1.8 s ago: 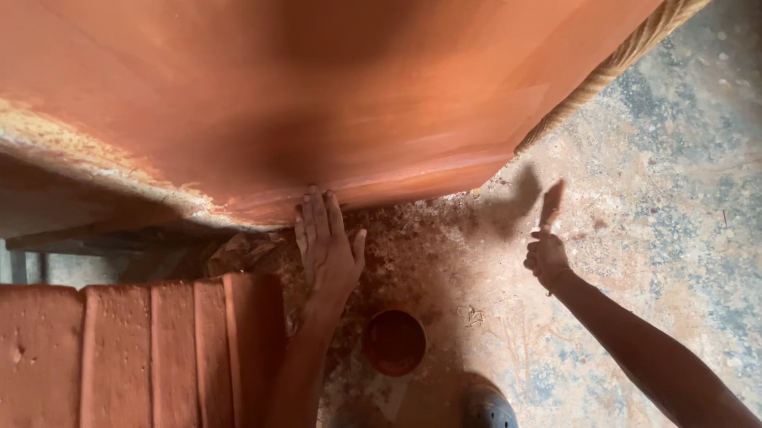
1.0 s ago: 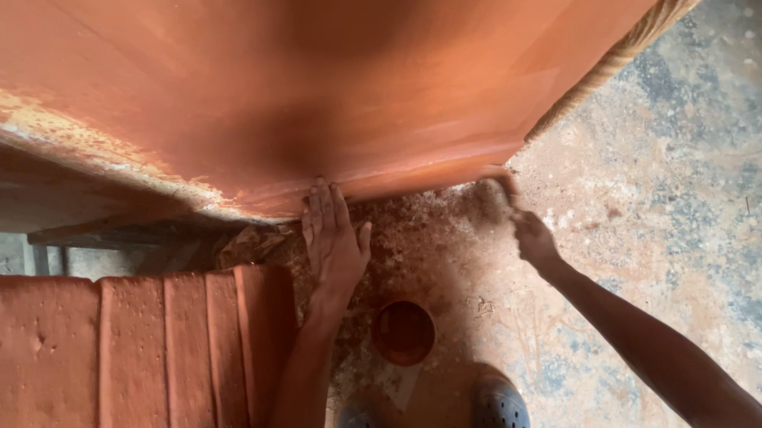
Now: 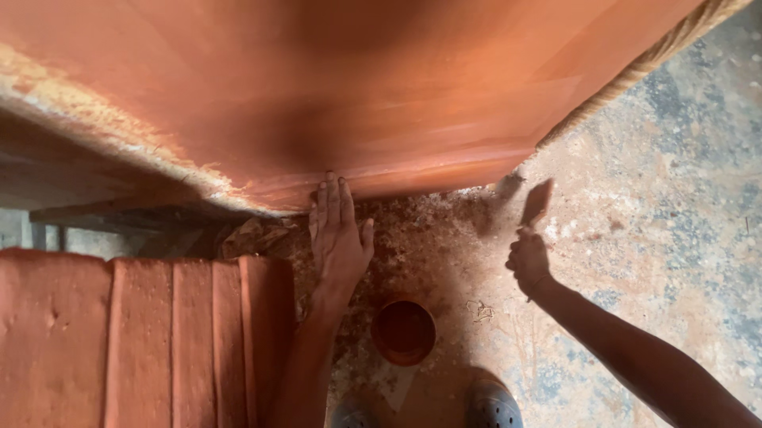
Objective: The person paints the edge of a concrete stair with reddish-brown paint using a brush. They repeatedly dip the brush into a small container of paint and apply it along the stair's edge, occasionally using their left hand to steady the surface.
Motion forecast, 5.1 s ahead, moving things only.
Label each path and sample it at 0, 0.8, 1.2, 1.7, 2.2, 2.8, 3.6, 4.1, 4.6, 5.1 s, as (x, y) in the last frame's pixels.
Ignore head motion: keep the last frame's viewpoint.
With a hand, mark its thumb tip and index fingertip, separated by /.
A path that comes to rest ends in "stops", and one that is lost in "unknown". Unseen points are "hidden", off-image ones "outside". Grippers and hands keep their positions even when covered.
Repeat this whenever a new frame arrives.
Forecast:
wide paintbrush with wooden handle: (535, 210) (503, 190) (508, 193) (518, 146) (456, 215) (423, 177) (438, 153) (423, 220) (523, 130) (471, 222)
right hand: (511, 231)/(511, 227) (498, 231)/(505, 210) (502, 240)/(509, 220) (510, 223)/(533, 185) (465, 255)/(465, 224) (435, 235)/(435, 200) (439, 251)/(448, 194) (438, 267)/(431, 230) (533, 237)/(546, 180) (475, 257)/(474, 234)

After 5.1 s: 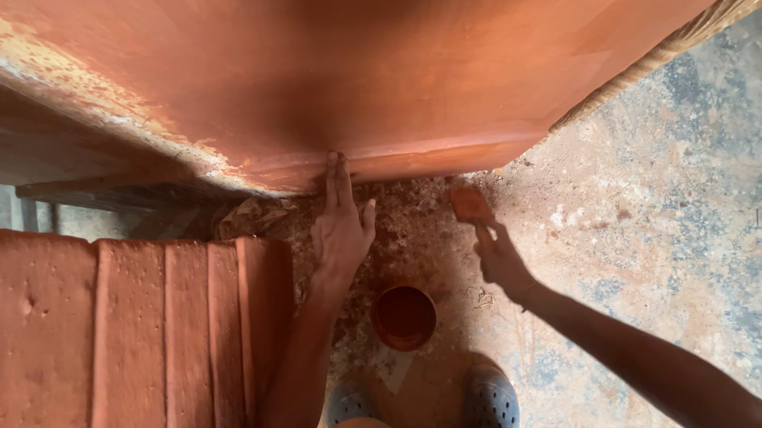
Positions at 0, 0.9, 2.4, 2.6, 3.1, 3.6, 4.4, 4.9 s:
wide paintbrush with wooden handle: (473, 208) (499, 198) (387, 199) (480, 205) (446, 201) (544, 197) (440, 250) (415, 301)
left hand: (369, 197)/(333, 157) (364, 198)/(331, 158) (368, 199)/(340, 158) (373, 195)/(344, 153) (373, 198)/(342, 159) (374, 195)/(343, 154) (373, 205)/(346, 166) (370, 264)/(353, 231)
right hand: (475, 245)/(476, 221) (504, 242)/(500, 223) (406, 235)/(400, 215) (481, 219)/(477, 202) (444, 237)/(438, 236) (531, 221)/(538, 207) (491, 293)/(469, 267) (465, 316)/(432, 298)

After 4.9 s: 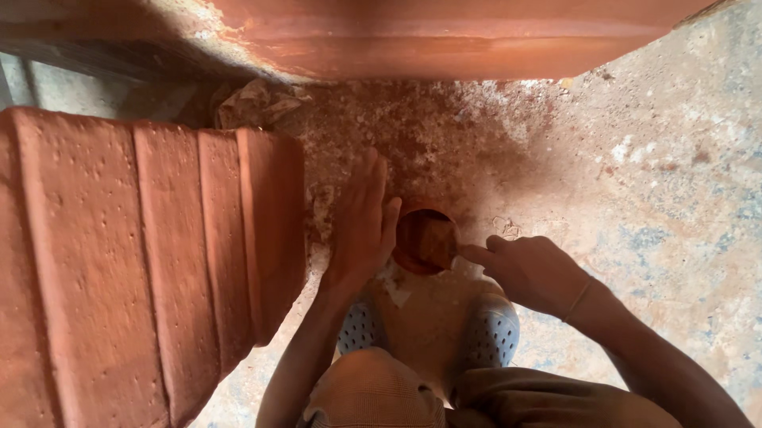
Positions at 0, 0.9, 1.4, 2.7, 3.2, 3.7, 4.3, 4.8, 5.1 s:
wide paintbrush with wooden handle: (438, 244) (461, 270) (469, 248) (664, 86) (496, 123) (613, 128) (446, 129) (612, 145) (435, 136)
left hand: (396, 197)/(381, 155) (382, 192)/(361, 151) (381, 191)/(359, 150) (391, 135)/(352, 79) (382, 110)/(343, 55) (379, 100)/(344, 50) (383, 100)/(349, 49) (387, 95)/(342, 40) (388, 94)/(347, 35)
right hand: (491, 268)/(457, 244) (563, 289)/(502, 269) (525, 262)/(501, 251) (654, 161)/(660, 132) (502, 168)/(500, 149) (592, 181)/(605, 158) (467, 178)/(464, 170) (591, 180)/(602, 160) (458, 188)/(443, 169)

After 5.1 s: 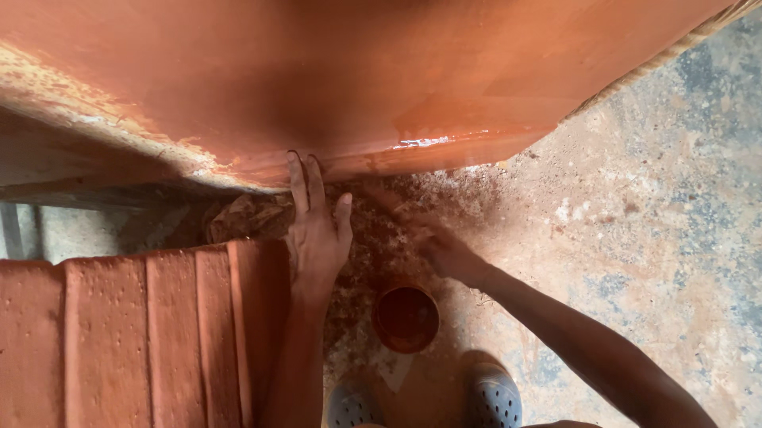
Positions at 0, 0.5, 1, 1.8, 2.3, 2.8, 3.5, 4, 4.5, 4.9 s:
wide paintbrush with wooden handle: (399, 208) (559, 187) (401, 201) (372, 197) (614, 142) (380, 165) (484, 163) (429, 193) (386, 188) (351, 181)
left hand: (346, 188)/(305, 149) (338, 188)/(304, 149) (337, 190)/(306, 155) (313, 184)/(284, 152) (317, 180)/(283, 148) (315, 188)/(282, 154) (310, 185)/(274, 154) (310, 181)/(266, 150) (305, 188)/(264, 158) (279, 204)/(241, 173)
right hand: (427, 250)/(410, 236) (546, 225)/(558, 206) (429, 244)/(425, 239) (399, 245)/(392, 238) (598, 204)/(601, 190) (422, 233)/(412, 204) (496, 251)/(499, 218) (454, 254)/(455, 228) (388, 228)/(387, 217) (368, 233)/(356, 206)

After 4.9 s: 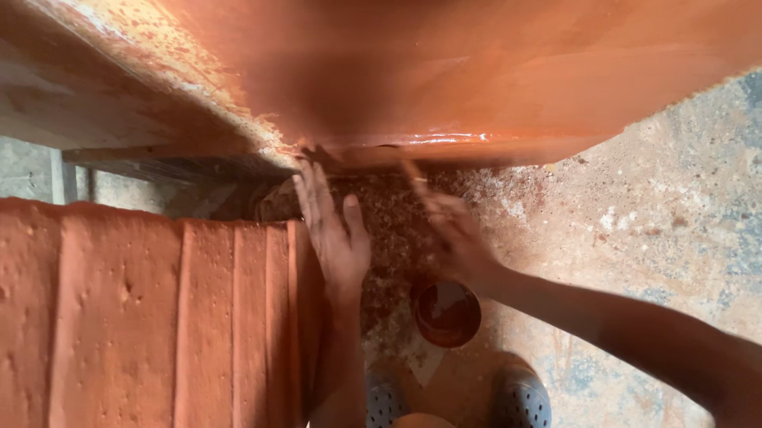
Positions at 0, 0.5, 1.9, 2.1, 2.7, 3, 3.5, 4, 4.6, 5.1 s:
wide paintbrush with wooden handle: (414, 178) (479, 195) (435, 188) (546, 194) (450, 206) (565, 176) (539, 173) (690, 176) (441, 178) (407, 182)
left hand: (349, 194)/(312, 161) (363, 178)/(326, 146) (367, 182)/(331, 148) (369, 181)/(334, 148) (366, 184)/(330, 149) (370, 180)/(333, 146) (366, 184)/(330, 152) (366, 184)/(331, 154) (369, 182)/(332, 149) (360, 178)/(326, 147)
right hand: (426, 231)/(417, 204) (482, 234)/(475, 233) (467, 236)/(462, 216) (558, 242)/(562, 212) (483, 270)/(474, 252) (572, 239)/(578, 206) (546, 237)/(545, 207) (663, 226)/(680, 208) (485, 267)/(475, 220) (433, 256)/(422, 227)

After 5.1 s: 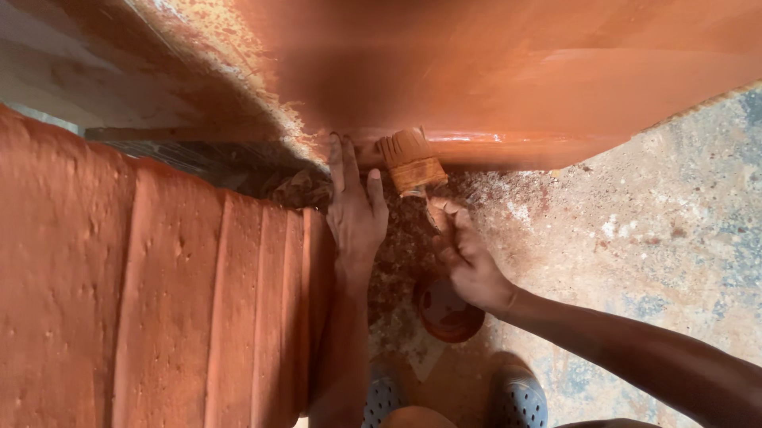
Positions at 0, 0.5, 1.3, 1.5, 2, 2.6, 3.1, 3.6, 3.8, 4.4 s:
wide paintbrush with wooden handle: (418, 175) (448, 90) (365, 195) (454, 195) (343, 189) (505, 194) (346, 182) (408, 182) (311, 189) (447, 163)
left hand: (373, 169)/(341, 138) (370, 167)/(342, 133) (404, 229)/(413, 215) (448, 244)/(448, 236) (363, 231)/(363, 218) (479, 236)/(478, 208) (374, 230)/(365, 195) (408, 226)/(403, 201) (346, 236)/(328, 209) (441, 218)/(430, 186)
right hand: (440, 247)/(431, 218) (471, 245)/(481, 161) (453, 258)/(450, 224) (602, 170)/(629, 151) (579, 180)/(654, 131) (528, 218)/(552, 166) (540, 215)/(562, 160) (542, 218)/(571, 165) (539, 218)/(567, 163) (543, 223)/(575, 170)

